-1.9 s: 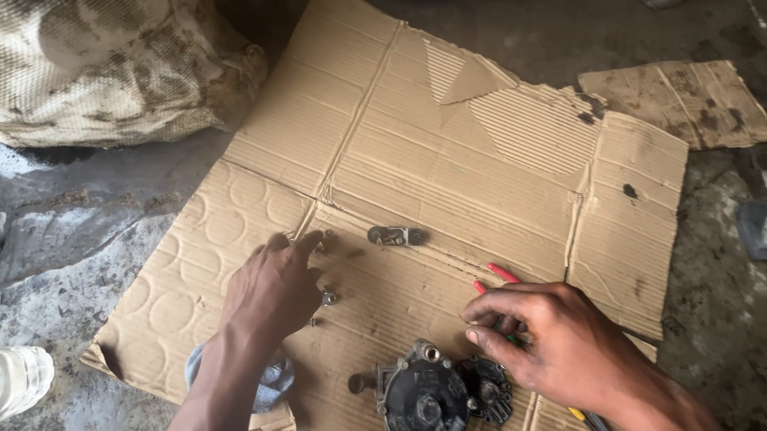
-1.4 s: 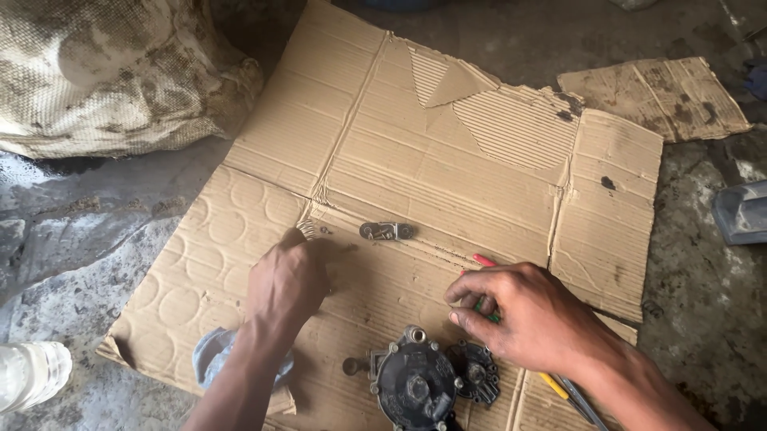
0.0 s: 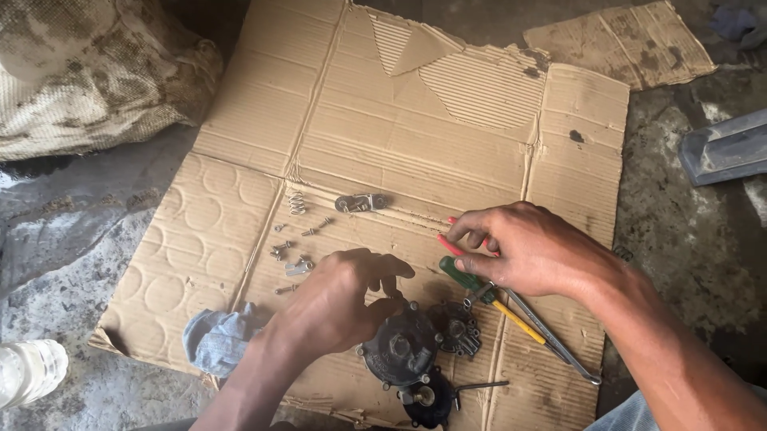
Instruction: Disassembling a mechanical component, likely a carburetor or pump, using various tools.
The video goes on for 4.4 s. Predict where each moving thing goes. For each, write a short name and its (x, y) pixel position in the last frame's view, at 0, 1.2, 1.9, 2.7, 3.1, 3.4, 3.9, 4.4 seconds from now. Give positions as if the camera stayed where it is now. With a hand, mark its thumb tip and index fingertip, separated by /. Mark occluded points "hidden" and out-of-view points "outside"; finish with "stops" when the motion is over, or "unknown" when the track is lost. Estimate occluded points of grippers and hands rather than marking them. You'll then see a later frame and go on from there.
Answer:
metal Allen key: (479, 385) (479, 392) (461, 289) (407, 276) (400, 290) (393, 312) (382, 296) (384, 312)
left hand: (396, 308)/(409, 272) (395, 300)/(415, 259) (400, 306)/(402, 275) (352, 295)/(374, 276) (388, 308)/(382, 289) (383, 300)/(382, 289) (387, 292)/(388, 280) (393, 305)/(396, 287)
right hand: (455, 268)/(449, 240) (484, 365)/(480, 358) (471, 300)/(456, 267) (414, 266)/(420, 251) (404, 286)/(406, 276) (398, 302)/(400, 296) (399, 305)/(390, 277) (401, 307)/(395, 286)

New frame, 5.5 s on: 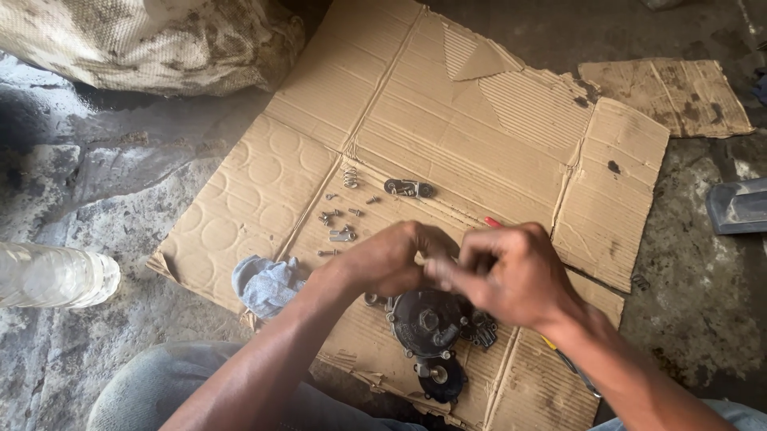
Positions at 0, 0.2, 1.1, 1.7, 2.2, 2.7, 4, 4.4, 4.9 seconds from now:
metal Allen key: (462, 264) (463, 263) (452, 254) (457, 285) (459, 277) (461, 269) (462, 269) (451, 272) (460, 277)
left hand: (446, 283)/(454, 277) (453, 291)/(451, 286) (450, 288)/(449, 278) (445, 281)/(447, 280) (436, 281)/(447, 278) (456, 293)/(453, 284) (422, 324)/(400, 288) stops
right hand: (443, 285)/(457, 286) (465, 230)/(476, 232) (453, 263)/(459, 268) (459, 307)/(476, 305) (446, 304)/(446, 288) (449, 242)/(455, 249) (464, 237)/(468, 218) (446, 284)/(464, 275) (479, 287)/(454, 269)

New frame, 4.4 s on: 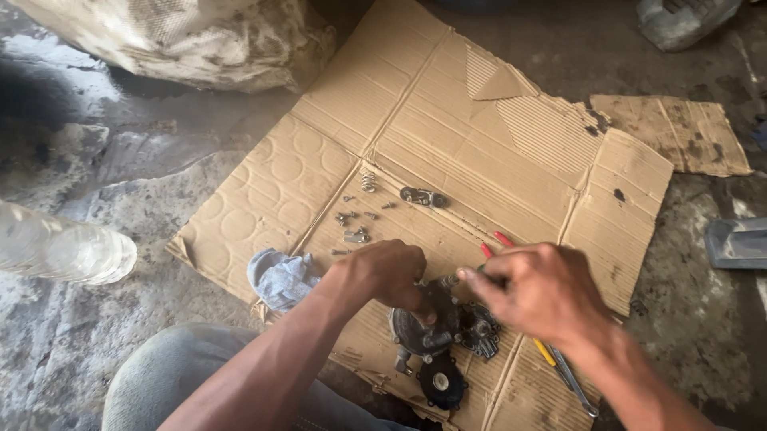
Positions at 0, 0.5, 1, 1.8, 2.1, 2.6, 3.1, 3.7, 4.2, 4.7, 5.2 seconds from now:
metal Allen key: (467, 278) (472, 285) (473, 278) (496, 296) (505, 304) (474, 282) (468, 271) (474, 269) (466, 268) (470, 275) (471, 266)
left hand: (432, 328)/(411, 293) (432, 328)/(410, 290) (432, 329)/(409, 293) (430, 328)/(408, 300) (432, 328)/(406, 302) (433, 329)/(408, 298) (431, 323)/(403, 304) (429, 330)/(404, 276) (424, 366)/(396, 281) (425, 368)/(403, 281) (422, 367)/(404, 276)
right hand: (464, 289)/(479, 282) (490, 296)/(466, 277) (483, 245)/(480, 223) (477, 280)/(465, 250) (507, 269)/(490, 260) (518, 283)/(482, 281) (506, 277)/(477, 271) (504, 270)/(471, 271) (480, 262)/(469, 249) (484, 291)/(464, 272) (489, 246)/(478, 246)

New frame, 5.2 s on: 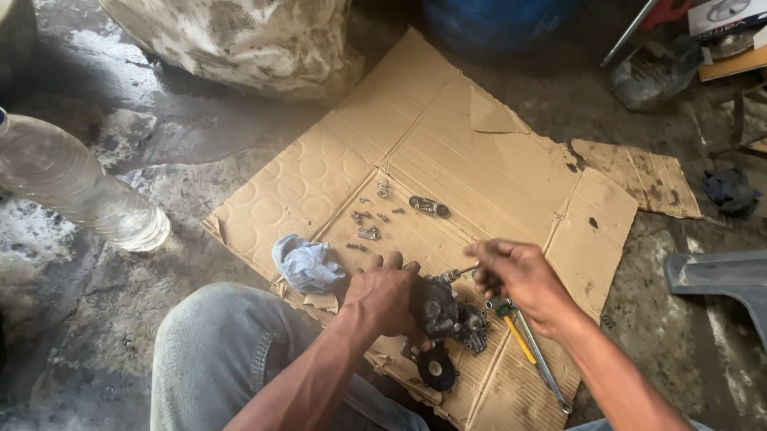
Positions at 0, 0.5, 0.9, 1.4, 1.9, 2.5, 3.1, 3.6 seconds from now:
metal Allen key: (470, 268) (509, 239) (474, 275) (465, 275) (466, 272) (469, 277) (473, 275) (476, 274)
right hand: (486, 251)/(476, 252) (501, 249)/(494, 240) (483, 285)/(466, 271) (495, 281)/(464, 271) (485, 274)/(468, 273) (465, 281)/(465, 274) (454, 321)/(451, 304) (492, 265)/(499, 280)

